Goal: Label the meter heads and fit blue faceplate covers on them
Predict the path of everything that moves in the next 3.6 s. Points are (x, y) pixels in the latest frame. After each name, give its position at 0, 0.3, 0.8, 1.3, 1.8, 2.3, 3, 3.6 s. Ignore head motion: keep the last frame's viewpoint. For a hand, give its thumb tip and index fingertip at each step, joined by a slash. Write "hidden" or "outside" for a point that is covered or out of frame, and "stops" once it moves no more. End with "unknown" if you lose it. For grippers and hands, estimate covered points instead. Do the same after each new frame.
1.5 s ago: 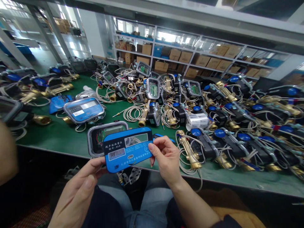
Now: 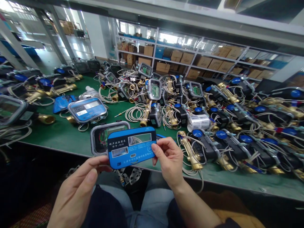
blue faceplate cover: (132, 148) (130, 150) (130, 150) (129, 149) (128, 149) (120, 145) (111, 137) (110, 139)
white barcode sticker: (120, 152) (117, 154) (118, 153) (117, 153) (117, 153) (110, 150) (98, 143) (100, 142)
left hand: (95, 165)/(104, 155) (92, 167)/(105, 157) (92, 167)/(106, 156) (91, 168)/(104, 158) (97, 166)/(104, 158) (104, 159)/(100, 156) (95, 148)/(92, 150) (96, 149)/(93, 152)
right hand: (152, 143)/(156, 148) (149, 143)/(154, 148) (149, 143)/(154, 148) (148, 143)/(153, 148) (148, 144)/(153, 148) (138, 143)/(142, 144) (129, 138)/(132, 142) (127, 138)/(129, 142)

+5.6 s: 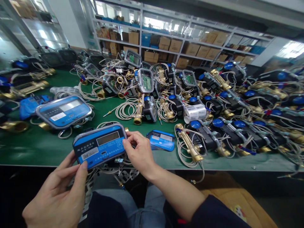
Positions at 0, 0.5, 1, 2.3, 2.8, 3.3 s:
blue faceplate cover: (101, 146) (99, 147) (100, 147) (95, 147) (87, 139) (78, 131)
white barcode sticker: (90, 153) (89, 154) (90, 154) (85, 152) (72, 146) (60, 139)
grey meter head with brass pipe and cable: (101, 146) (99, 148) (99, 149) (93, 149) (85, 141) (78, 133)
right hand: (124, 139)/(126, 147) (124, 140)/(127, 147) (124, 141)/(132, 146) (117, 151)/(117, 138) (108, 153)/(112, 138) (154, 101)/(156, 95)

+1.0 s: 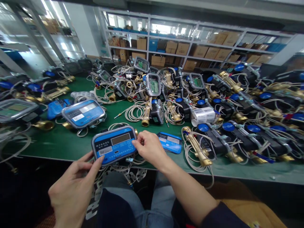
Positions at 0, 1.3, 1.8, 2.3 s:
blue faceplate cover: (114, 145) (110, 145) (103, 137) (96, 130)
white barcode sticker: (105, 151) (101, 149) (91, 143) (81, 137)
grey meter head with brass pipe and cable: (114, 146) (110, 146) (104, 138) (97, 132)
left hand: (99, 156)/(89, 165) (119, 147)/(92, 131) unknown
right hand: (133, 141)/(140, 146) (127, 150)/(127, 138) (119, 152)/(122, 138) (161, 104)/(163, 99)

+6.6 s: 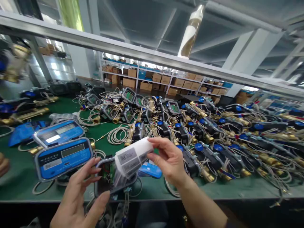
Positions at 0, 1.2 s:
grey meter head with brass pipe and cable: (114, 175) (101, 167)
roll of barcode labels: (134, 156) (94, 201)
left hand: (107, 185)/(93, 160) (100, 183)/(90, 166)
right hand: (148, 155)/(148, 140) (102, 179)/(95, 177)

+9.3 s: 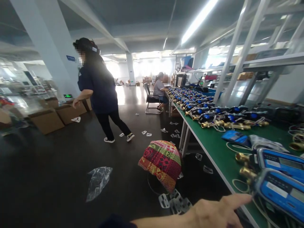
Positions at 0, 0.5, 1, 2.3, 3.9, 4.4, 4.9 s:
left hand: outside/(243, 195) outside/(241, 193) outside outside unknown

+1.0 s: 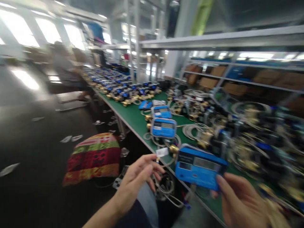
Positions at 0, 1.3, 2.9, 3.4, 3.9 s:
blue faceplate cover: (199, 168) (210, 183) (206, 181) (208, 183) (209, 178)
white barcode sticker: (162, 152) (197, 180) (197, 178) (197, 178) (195, 174)
left hand: (153, 165)/(160, 158) (185, 171)/(188, 178) (189, 179)/(183, 175) unknown
right hand: (214, 175)/(220, 175) (237, 195)/(239, 200) (233, 191)/(234, 197) (229, 188)/(229, 195) (234, 195)/(235, 196)

